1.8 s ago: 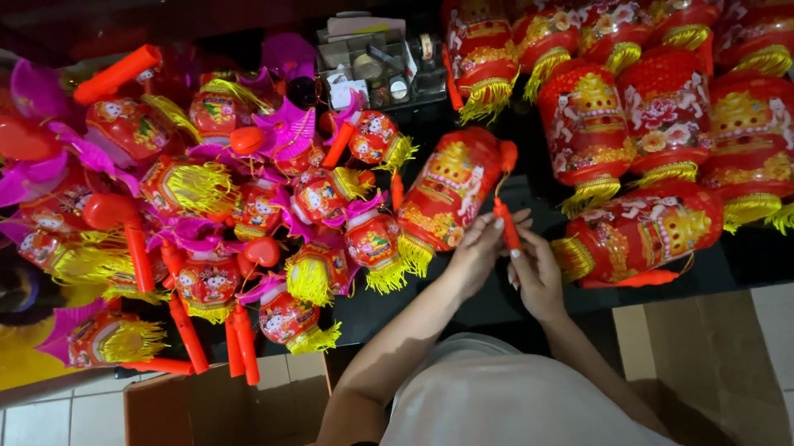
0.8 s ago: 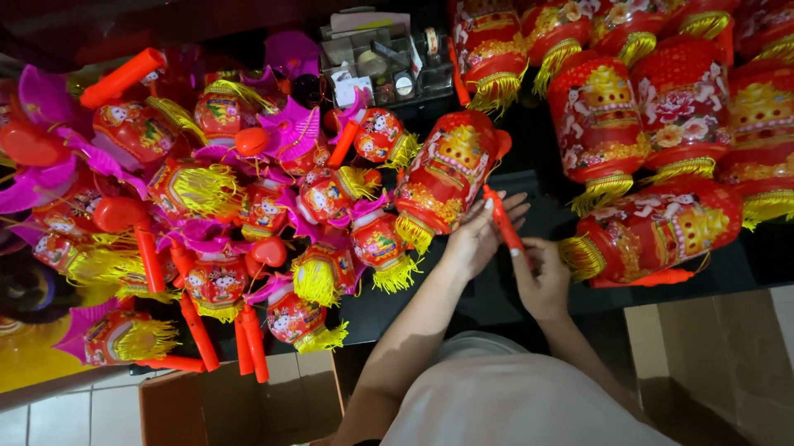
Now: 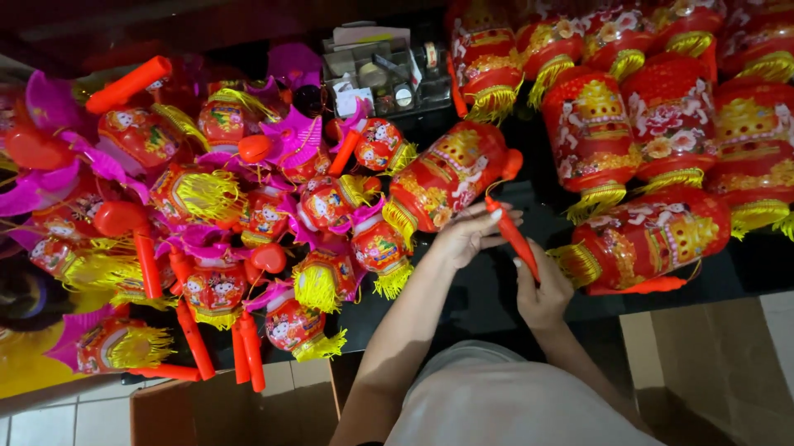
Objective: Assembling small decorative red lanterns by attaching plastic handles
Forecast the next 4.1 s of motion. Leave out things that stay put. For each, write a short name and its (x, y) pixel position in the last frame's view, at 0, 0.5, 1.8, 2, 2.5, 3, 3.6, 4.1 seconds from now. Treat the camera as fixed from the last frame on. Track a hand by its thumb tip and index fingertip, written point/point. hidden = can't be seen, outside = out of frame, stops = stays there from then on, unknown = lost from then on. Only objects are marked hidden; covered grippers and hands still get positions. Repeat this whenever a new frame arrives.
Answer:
red plastic handle: (515, 239) (515, 236) (519, 238) (516, 237) (518, 235) (517, 229) (485, 242) (483, 210)
left hand: (502, 211)/(512, 204) (499, 212)/(509, 200) (498, 210)/(507, 201) (495, 208)/(505, 200) (501, 203)/(509, 197) (497, 197)/(503, 191) (480, 187)/(496, 190) (483, 186)/(494, 188)
right hand: (519, 257)/(528, 240) (525, 254)/(526, 256) (525, 255)/(539, 249) (515, 260)/(538, 240) (527, 255)/(537, 244) (526, 250)/(536, 239) (486, 265)/(482, 255) (486, 203)/(495, 202)

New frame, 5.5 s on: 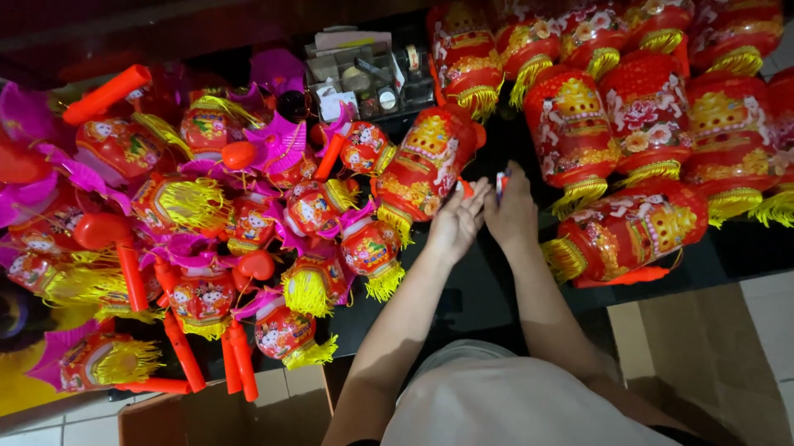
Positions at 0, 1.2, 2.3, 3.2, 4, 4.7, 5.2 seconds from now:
red plastic handle: (466, 188) (501, 230) (493, 220) (493, 220) (493, 213) stops
small blue and white battery: (501, 183) (510, 165) stops
left hand: (462, 184)/(476, 182) (480, 195)/(488, 186) (480, 188)/(482, 185) (480, 192)/(480, 185) stops
right hand: (491, 191)/(510, 161) (502, 244)/(511, 237) (490, 239)/(507, 228) (491, 235)/(504, 231) (497, 230)/(500, 225) (502, 228)/(498, 232) (499, 228)/(491, 235)

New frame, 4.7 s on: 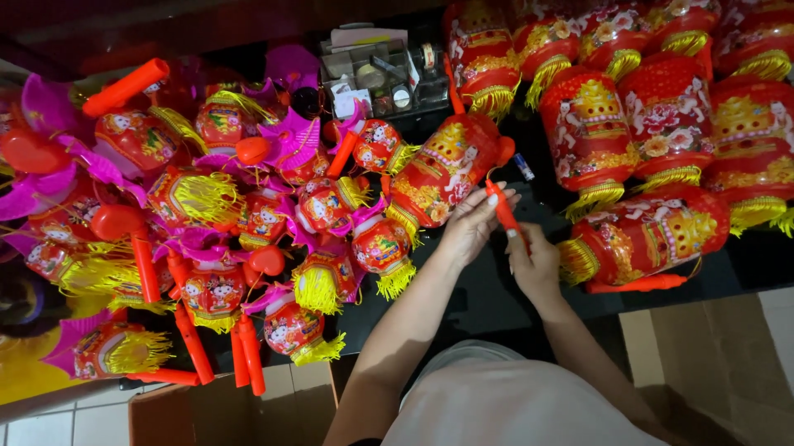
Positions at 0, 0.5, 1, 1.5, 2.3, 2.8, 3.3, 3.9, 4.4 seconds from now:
large red lantern with yellow tassel: (445, 170) (445, 170) (445, 170) (445, 170) (445, 170) (445, 170) (445, 170) (467, 158) (617, 263)
red plastic handle: (506, 216) (503, 213) (507, 213) (507, 214) (505, 216) (506, 215) (512, 202) (516, 200) hidden
left hand: (497, 198)/(504, 182) (494, 198)/(501, 181) (496, 200)/(502, 182) (497, 201)/(503, 183) (498, 201)/(505, 183) (499, 203)/(507, 184) (520, 227)/(516, 198) (481, 206)/(423, 153) (558, 302)/(566, 258)
right hand: (514, 231)/(509, 234) (511, 230)/(502, 237) (520, 227)/(513, 222) (513, 232)/(523, 214) (520, 231)/(514, 211) (513, 231)/(516, 207) (520, 224)/(520, 212) (517, 223)/(517, 204) (650, 253)/(620, 235)

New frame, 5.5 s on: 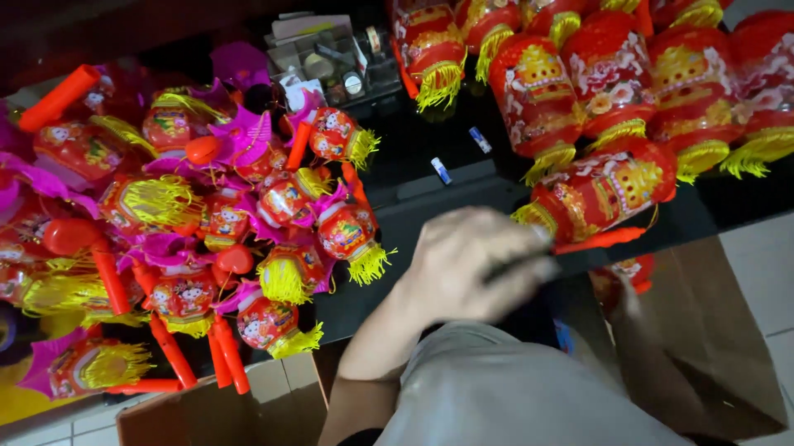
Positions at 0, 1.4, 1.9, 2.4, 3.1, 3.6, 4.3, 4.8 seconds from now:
large red lantern with yellow tassel: (624, 275) (609, 267) hidden hidden hidden hidden hidden hidden
large red lantern with yellow tassel: (602, 190) (616, 185) (629, 226) (492, 173) (434, 182) (432, 194) stops
red plastic handle: (602, 240) (602, 240) (586, 214) (570, 189) (471, 159) (476, 185) stops
left hand: (538, 268)/(544, 250) (601, 232)/(573, 162) (557, 284)/(552, 185) (444, 239)/(439, 191) (416, 215)/(411, 173) (411, 195)/(409, 172) (409, 189)/(414, 173) (407, 189)/(412, 174)
right hand: (627, 275)/(616, 272) (674, 257)/(700, 251) (611, 219)/(659, 204) (561, 192)/(552, 182) (475, 179)/(469, 156) (476, 175)/(467, 168) (482, 173)/(470, 171) (481, 175)/(469, 179)

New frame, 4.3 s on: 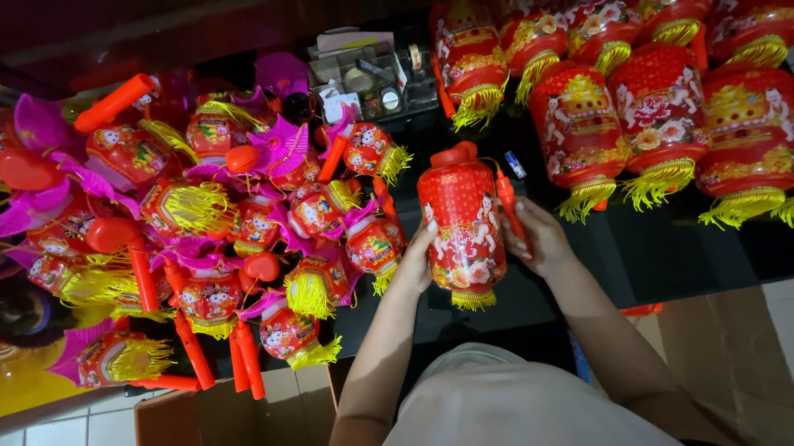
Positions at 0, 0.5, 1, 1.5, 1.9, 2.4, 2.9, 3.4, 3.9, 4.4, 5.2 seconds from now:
large red lantern with yellow tassel: (462, 224) (461, 225) (461, 225) (463, 226) (462, 225) (463, 226) (464, 229) (496, 256) (490, 292) (501, 307) (456, 232)
red plastic handle: (511, 213) (512, 216) (514, 220) (510, 222) (506, 224) (505, 225) (505, 226) (545, 219) (531, 246) (540, 250) (516, 205)
left hand: (442, 218)/(446, 200) (440, 217)/(444, 200) (439, 217)/(444, 200) (441, 218)/(444, 201) (439, 218)/(443, 202) (441, 218)/(444, 202) (443, 223)/(443, 203) (478, 311)/(460, 211) (463, 296)/(474, 263) (464, 319)/(483, 297) (458, 224)/(418, 190)
right hand: (517, 205)/(504, 201) (516, 207)/(502, 209) (520, 204)/(503, 213) (511, 208)/(504, 213) (508, 213)/(502, 211) (505, 213)/(497, 214) (505, 215)/(500, 214) (524, 240)/(520, 220) (537, 265)/(529, 243) (561, 298)/(540, 270) (525, 191)/(501, 186)

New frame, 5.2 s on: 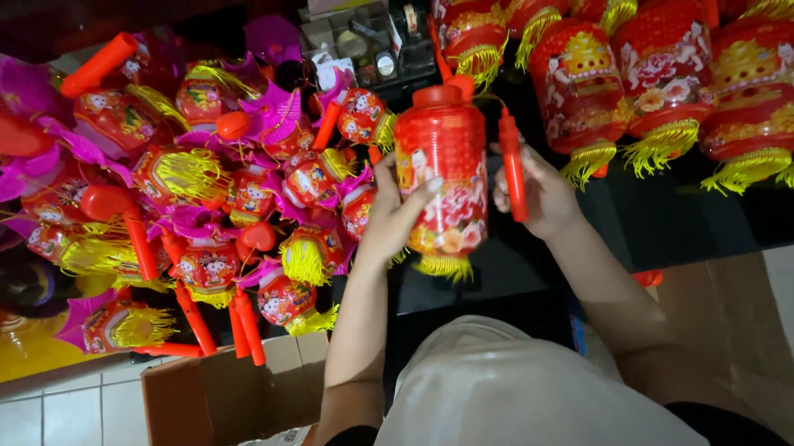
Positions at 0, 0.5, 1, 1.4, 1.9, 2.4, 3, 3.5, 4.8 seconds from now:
large red lantern with yellow tassel: (442, 177) (429, 164) (418, 119) stops
left hand: (449, 181)/(412, 152) (446, 161)/(406, 147) (515, 189)/(486, 177) (490, 155)/(497, 143) (482, 153)/(490, 143) (475, 149)/(484, 142) (473, 149)/(481, 139) stops
right hand: (522, 152)/(498, 149) (512, 145)/(491, 152) (523, 164)/(513, 155) (515, 185)/(509, 166) (509, 188)/(514, 167) (511, 186)/(526, 177) (518, 182)/(525, 179) (518, 184)/(524, 177) (514, 185)/(520, 175)

